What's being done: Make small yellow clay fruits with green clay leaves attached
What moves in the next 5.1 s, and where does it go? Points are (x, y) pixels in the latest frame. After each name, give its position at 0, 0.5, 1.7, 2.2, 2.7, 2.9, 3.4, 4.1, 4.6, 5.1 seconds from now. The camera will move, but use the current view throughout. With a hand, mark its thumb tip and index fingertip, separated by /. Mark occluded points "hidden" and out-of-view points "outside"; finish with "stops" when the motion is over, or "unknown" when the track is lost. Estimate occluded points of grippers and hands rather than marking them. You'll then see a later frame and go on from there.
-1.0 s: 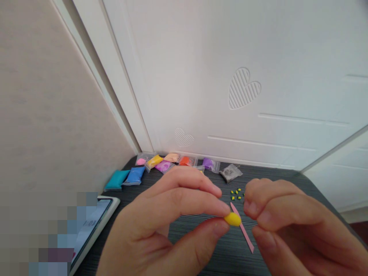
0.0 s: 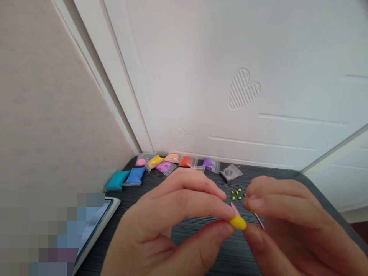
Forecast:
left hand: (229, 234)/(236, 217) (222, 224)/(237, 217) (229, 226)/(233, 217) (228, 222)/(233, 213) (230, 228)/(235, 219) (229, 229)/(235, 219) (230, 228)/(235, 219) (233, 230)/(237, 218) (230, 227)/(235, 218) (224, 226)/(235, 219)
right hand: (246, 221)/(254, 215) (243, 228)/(241, 225) (244, 230)/(242, 222) (245, 232)/(242, 220) (239, 236)/(239, 221) (239, 232)/(240, 219) (244, 229)/(242, 222) (240, 241)/(241, 218) (241, 241)/(241, 219) (246, 249)/(244, 225)

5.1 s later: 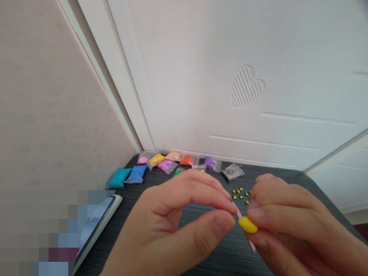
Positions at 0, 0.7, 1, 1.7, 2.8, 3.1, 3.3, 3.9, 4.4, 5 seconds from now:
small yellow clay oval: (248, 225) (251, 233) (246, 228) (240, 225) (242, 223) (239, 218) (236, 214) (231, 211) (234, 213) (231, 208)
left hand: (227, 224)/(238, 217) (237, 232)/(244, 228) (242, 253)/(243, 221) (238, 240)/(242, 217) (232, 221)/(245, 213) (235, 219)/(244, 220) (230, 214)/(240, 221) (229, 209)/(241, 215) (230, 209)/(238, 216) (232, 212)/(238, 211)
right hand: (249, 248)/(247, 223) (257, 252)/(251, 232) (248, 244)/(247, 225) (235, 239)/(247, 226) (236, 235)/(246, 228) (235, 228)/(245, 224) (232, 229)/(243, 220) (229, 228)/(240, 220) (234, 224)/(240, 214) (231, 222)/(237, 211)

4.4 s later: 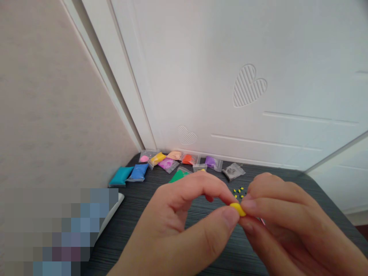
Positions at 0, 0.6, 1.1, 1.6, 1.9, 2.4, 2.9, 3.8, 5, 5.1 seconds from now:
small yellow clay oval: (237, 209) (234, 205) (233, 204) (229, 201) (239, 204) (245, 208) (244, 206) (205, 212) stops
zip bag of green clay: (179, 175) (179, 175) (179, 175) (179, 175) (179, 175) (179, 175) (179, 175) (179, 175) (180, 174) (180, 166)
left hand: (232, 206)/(241, 212) (234, 209)/(241, 208) (232, 203)/(238, 202) (231, 203)/(234, 202) (222, 190)/(232, 187) (223, 210)/(241, 204) (220, 209)/(238, 206) (165, 151)/(167, 150) (185, 180)/(187, 161) (190, 173)/(192, 147)
right hand: (237, 221)/(243, 210) (233, 219)/(240, 208) (234, 220)/(238, 205) (230, 219)/(236, 204) (238, 218)/(244, 204) (244, 217)/(249, 206) (243, 220)/(247, 208) (209, 215)/(206, 215) (216, 209)/(213, 208) (220, 192)/(215, 193)

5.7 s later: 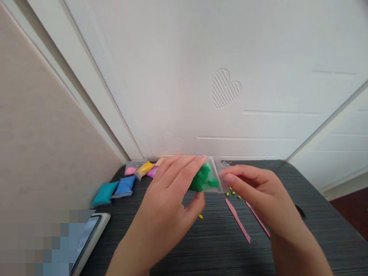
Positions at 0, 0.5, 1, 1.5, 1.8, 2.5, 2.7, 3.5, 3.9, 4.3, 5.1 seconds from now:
zip bag of green clay: (205, 176) (209, 185) (211, 189) (223, 198) (224, 200) (215, 165) (204, 166) (198, 170) (204, 173) (204, 174) (204, 182)
left hand: (196, 187)/(209, 160) (198, 202)/(209, 164) (198, 208)/(210, 166) (205, 211)/(224, 177) (205, 208)/(228, 179) (206, 191)/(208, 169) (209, 189)/(210, 185) (198, 187)/(198, 198) (202, 191)/(203, 205) (196, 189)/(199, 193) (217, 194)/(211, 168)
right hand: (226, 179)/(217, 175) (233, 190)/(224, 184) (235, 193)/(226, 186) (243, 189)/(236, 186) (240, 190)/(236, 184) (227, 177)/(222, 178) (222, 183)/(215, 183) (215, 189)/(206, 185) (222, 180)/(216, 177) (221, 179)/(215, 178) (235, 186)/(224, 180)

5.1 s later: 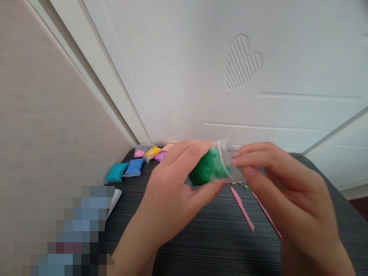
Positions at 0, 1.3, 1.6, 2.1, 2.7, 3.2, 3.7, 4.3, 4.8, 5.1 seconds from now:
zip bag of green clay: (210, 165) (216, 167) (206, 169) (220, 173) (214, 170) (220, 187) (216, 182) (224, 178) (211, 182) (207, 187)
left hand: (224, 179)/(220, 151) (213, 172)/(218, 144) (204, 169)/(212, 146) (230, 184)/(239, 151) (216, 178)/(217, 153) (235, 201)/(236, 187) (209, 176)/(217, 168) (230, 176)/(238, 172) (207, 160)/(209, 192) (203, 165)/(205, 202)
right hand: (247, 172)/(235, 164) (223, 184)/(210, 159) (212, 184)/(198, 172) (272, 198)/(251, 179) (237, 187)/(232, 183) (239, 180)/(232, 180) (255, 181)/(240, 155) (255, 162)/(249, 153) (236, 195)/(225, 159) (225, 213)/(200, 184)

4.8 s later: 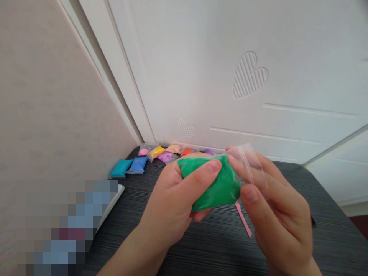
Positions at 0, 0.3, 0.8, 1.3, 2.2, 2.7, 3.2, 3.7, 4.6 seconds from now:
zip bag of green clay: (217, 182) (214, 185) (214, 185) (221, 178) (243, 170) (233, 173) (229, 182) (220, 181) (216, 191)
left hand: (214, 163)/(214, 191) (211, 166)/(210, 199) (208, 166)/(220, 171) (216, 178)/(220, 163) (233, 199)/(222, 138) (225, 187)/(238, 163) (219, 188)/(237, 169) (213, 183)/(224, 163) (214, 172)/(215, 169)
right hand: (239, 195)/(232, 163) (229, 209)/(210, 182) (228, 215)/(230, 201) (245, 194)/(254, 195) (268, 183)/(267, 159) (257, 174)/(257, 172) (260, 186)/(251, 165) (244, 195)/(232, 174) (237, 221)/(228, 184)

